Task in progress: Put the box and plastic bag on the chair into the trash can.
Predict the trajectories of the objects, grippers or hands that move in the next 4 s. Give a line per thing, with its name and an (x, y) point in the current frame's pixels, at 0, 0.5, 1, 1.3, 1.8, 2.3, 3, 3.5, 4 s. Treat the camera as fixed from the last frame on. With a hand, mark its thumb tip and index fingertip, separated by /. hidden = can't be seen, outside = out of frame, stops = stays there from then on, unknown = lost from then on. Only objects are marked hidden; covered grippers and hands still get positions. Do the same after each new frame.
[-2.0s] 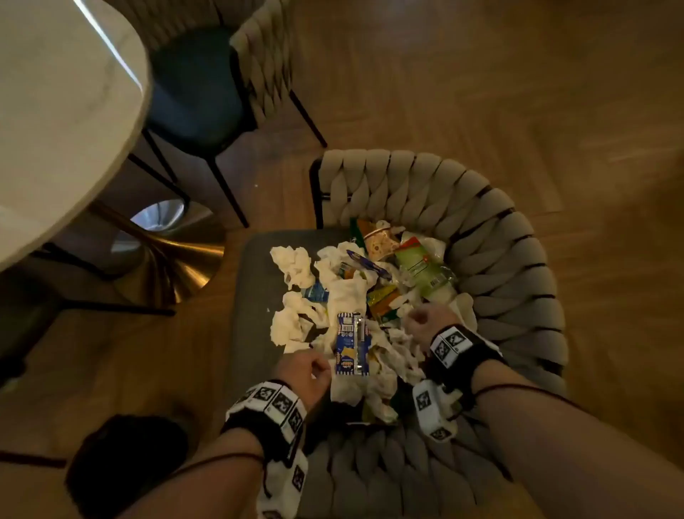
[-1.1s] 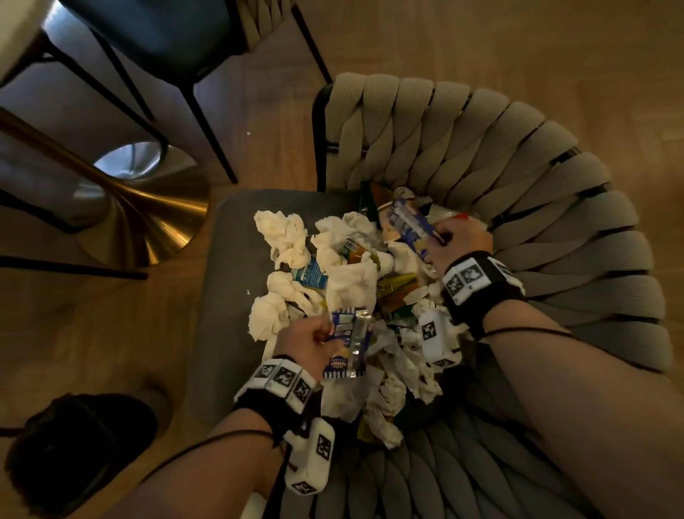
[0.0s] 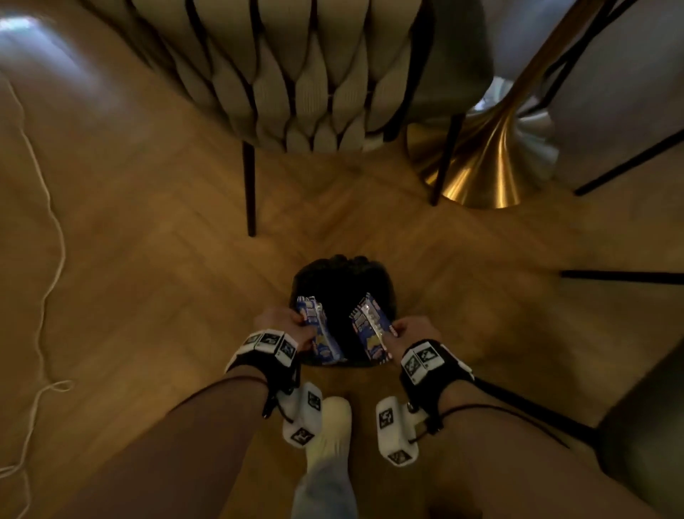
left hand: (323, 326)/(310, 334) (348, 372)/(357, 370) outside outside outside outside outside outside outside
right hand: (381, 333)/(387, 340) (455, 372)/(450, 374) outside outside outside outside outside outside outside

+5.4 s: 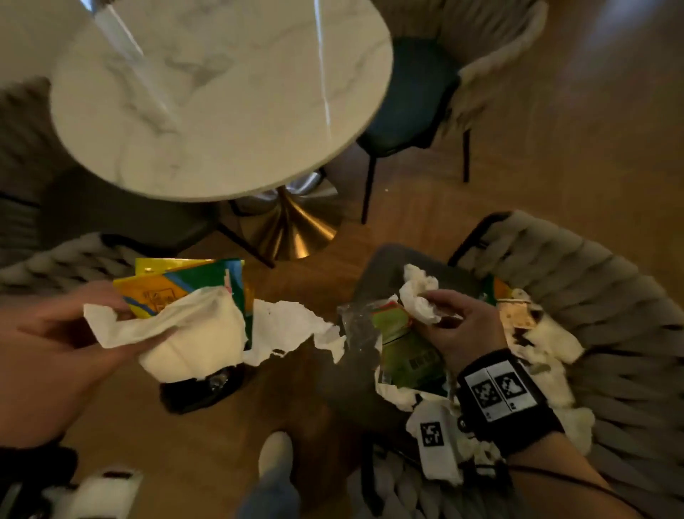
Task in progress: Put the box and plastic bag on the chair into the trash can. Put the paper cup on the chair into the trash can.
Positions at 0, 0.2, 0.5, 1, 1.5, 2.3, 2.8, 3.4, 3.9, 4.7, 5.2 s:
green plastic bag with red corner: (404, 348) (295, 344) (199, 357) (207, 363) (206, 374) (203, 369) stops
yellow-green packet with white tissue: hidden (41, 357) (42, 352) (168, 370) hidden hidden hidden hidden hidden hidden hidden
white paper cup: (567, 424) (567, 424) (567, 424) (567, 424) (567, 424) (567, 424) (567, 424) (567, 424) (567, 424) (510, 379) (406, 328)
white paper cup: (552, 383) (552, 383) (552, 383) (552, 383) (552, 383) (552, 383) (552, 383) (552, 383) (552, 383) (552, 383) (532, 371)
right hand: (411, 322)/(416, 297) (293, 320)/(293, 296) (187, 340)/(184, 317) (201, 349)/(196, 337) (201, 361)/(199, 349) (193, 365)/(200, 360) (282, 354)/(274, 354) (542, 417)/(540, 427) (545, 414)/(548, 434) (508, 388)/(517, 376) (522, 373)/(539, 366)

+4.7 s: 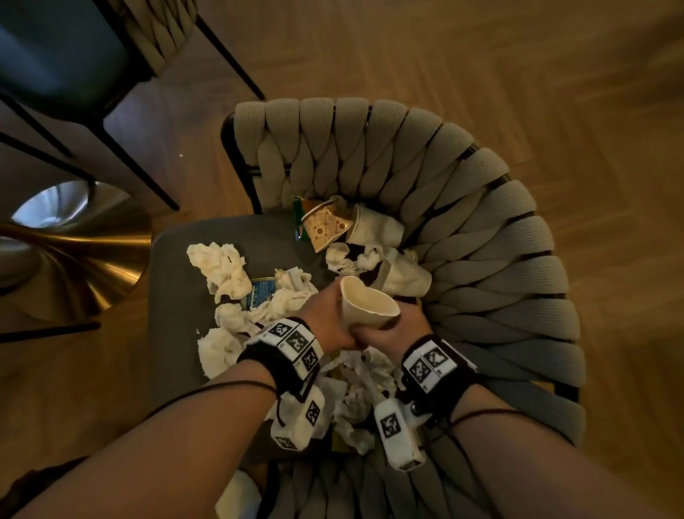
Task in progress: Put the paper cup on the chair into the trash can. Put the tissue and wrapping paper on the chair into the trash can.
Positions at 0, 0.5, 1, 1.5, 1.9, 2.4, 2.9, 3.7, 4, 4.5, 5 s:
white paper cup: (367, 305) (226, 327) (54, 444) outside outside outside hidden hidden hidden hidden hidden
white paper cup: (404, 276) (388, 277) (301, 288) outside outside outside hidden hidden hidden hidden hidden
bunch of twisted white tissues: (224, 340) (224, 340) (224, 340) (224, 340) (224, 340) (224, 340) (224, 340) (240, 341) (222, 339) (203, 297) (227, 278)
blue packet with crumpled tissue: (264, 292) (264, 292) (264, 292) (264, 292) (264, 292) (264, 292) (264, 292) (264, 292) (280, 297) (265, 294) (277, 296)
left hand: (369, 340)/(361, 286) (239, 358)/(213, 315) (46, 498)/outside outside outside outside (66, 478)/(72, 465) (235, 355)/(236, 325) (222, 360)/(215, 337) (200, 319)/(204, 276) (218, 297)/(214, 261)
right hand: (352, 331)/(360, 306) (378, 287)/(393, 266) (277, 321)/(315, 267) outside outside outside (166, 382)/(170, 377) (274, 339)/(265, 307) (295, 325)/(288, 305) (272, 273)/(248, 230) (269, 281)/(256, 258)

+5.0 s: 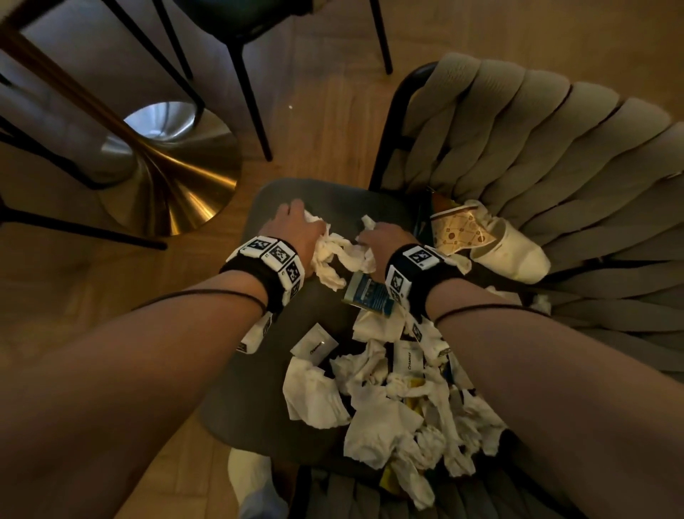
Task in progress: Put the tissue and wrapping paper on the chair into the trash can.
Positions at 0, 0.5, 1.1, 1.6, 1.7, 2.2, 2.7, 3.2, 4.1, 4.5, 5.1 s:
bunch of twisted white tissues: (331, 253) (298, 276) (27, 472) outside (20, 437) (63, 430) (68, 420) (73, 410) stops
blue packet with crumpled tissue: (371, 289) (417, 296) (146, 394) outside (6, 442) (36, 432) hidden hidden hidden hidden hidden
green-orange wrapper with tissue: (434, 209) (434, 209) (434, 209) (434, 209) (434, 209) (434, 209) (434, 209) (434, 209) (434, 209) (421, 200) (393, 328)
large bunch of white tissues: (495, 302) (495, 302) (495, 302) (495, 302) (495, 302) (495, 302) (495, 302) (495, 302) (495, 302) (494, 302) (478, 316)
left hand: (313, 269)/(320, 228) (296, 308)/(286, 264) (14, 514)/outside outside (2, 453)/outside (32, 457)/(26, 442) outside (242, 413)/(248, 405) (430, 226)/(408, 229) (418, 229)/(400, 228) (374, 319)/(374, 313)
right hand: (372, 271)/(362, 240) (412, 293)/(414, 256) (159, 386)/(171, 332) outside/(14, 407) (17, 436)/(31, 402) (51, 440)/(63, 410) (48, 406)/(38, 408) (467, 400)/(461, 400) (525, 358)/(520, 353) (498, 310)/(514, 286) (479, 318)/(488, 308)

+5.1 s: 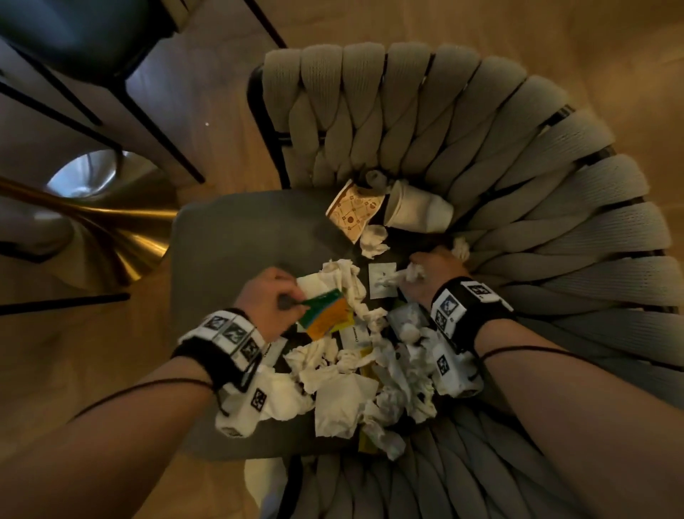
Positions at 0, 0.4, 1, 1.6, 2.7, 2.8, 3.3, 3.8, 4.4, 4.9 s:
green-orange wrapper with tissue: (325, 311) (350, 317) (305, 298) (252, 316) (17, 483) outside outside outside outside hidden
large bunch of white tissues: (408, 275) (395, 286) (362, 281) (337, 324) (318, 331) (267, 343) outside (97, 479) (82, 473) (82, 473)
left hand: (303, 309)/(304, 303) (339, 303)/(340, 298) (282, 304)/(283, 293) (236, 326)/(228, 314) (41, 491)/(16, 489) outside outside outside outside outside
right hand: (403, 278)/(412, 266) (405, 299)/(404, 273) (384, 302)/(364, 266) (350, 335)/(337, 306) (280, 320)/(287, 280) (219, 340)/(223, 303) outside (51, 488)/(67, 470) (34, 516)/(41, 510) (33, 469)/(10, 486)

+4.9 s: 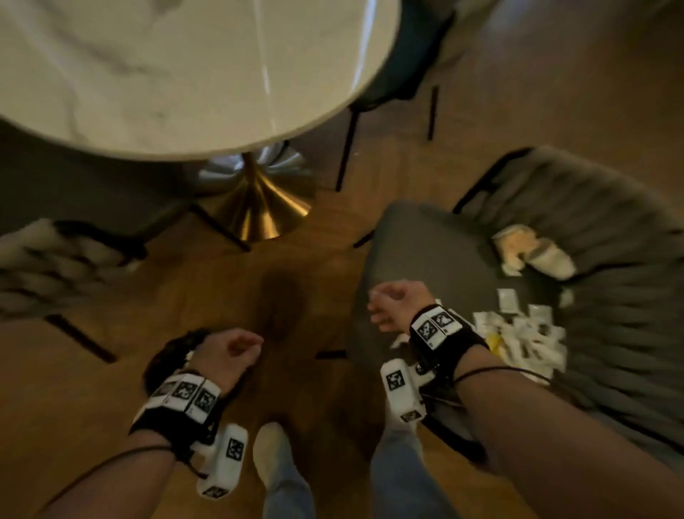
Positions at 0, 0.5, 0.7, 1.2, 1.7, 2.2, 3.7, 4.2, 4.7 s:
crumpled white tissue: (432, 336) (432, 336) (432, 336) (439, 336) (436, 336) (434, 337) (437, 337) (480, 333) (480, 347)
wad of crumpled tissues: (534, 342) (534, 342) (534, 342) (541, 346) (536, 345) (540, 340) (548, 326) (533, 326) (512, 302)
left hand: (259, 349)/(263, 348) (440, 323)/(442, 320) (438, 333)/(443, 317) (448, 332)/(446, 319) (449, 331)/(442, 313) (446, 335)/(439, 315) (448, 335)/(437, 311) (489, 332)/(482, 312) (484, 343)/(479, 333)
right hand: (371, 298)/(369, 299) (591, 358)/(591, 361) (579, 359)/(575, 360) (539, 357)/(559, 334) (532, 356)/(557, 348) (534, 350)/(541, 346) (546, 334)/(549, 312) (530, 334)/(534, 320) (510, 312)/(510, 296)

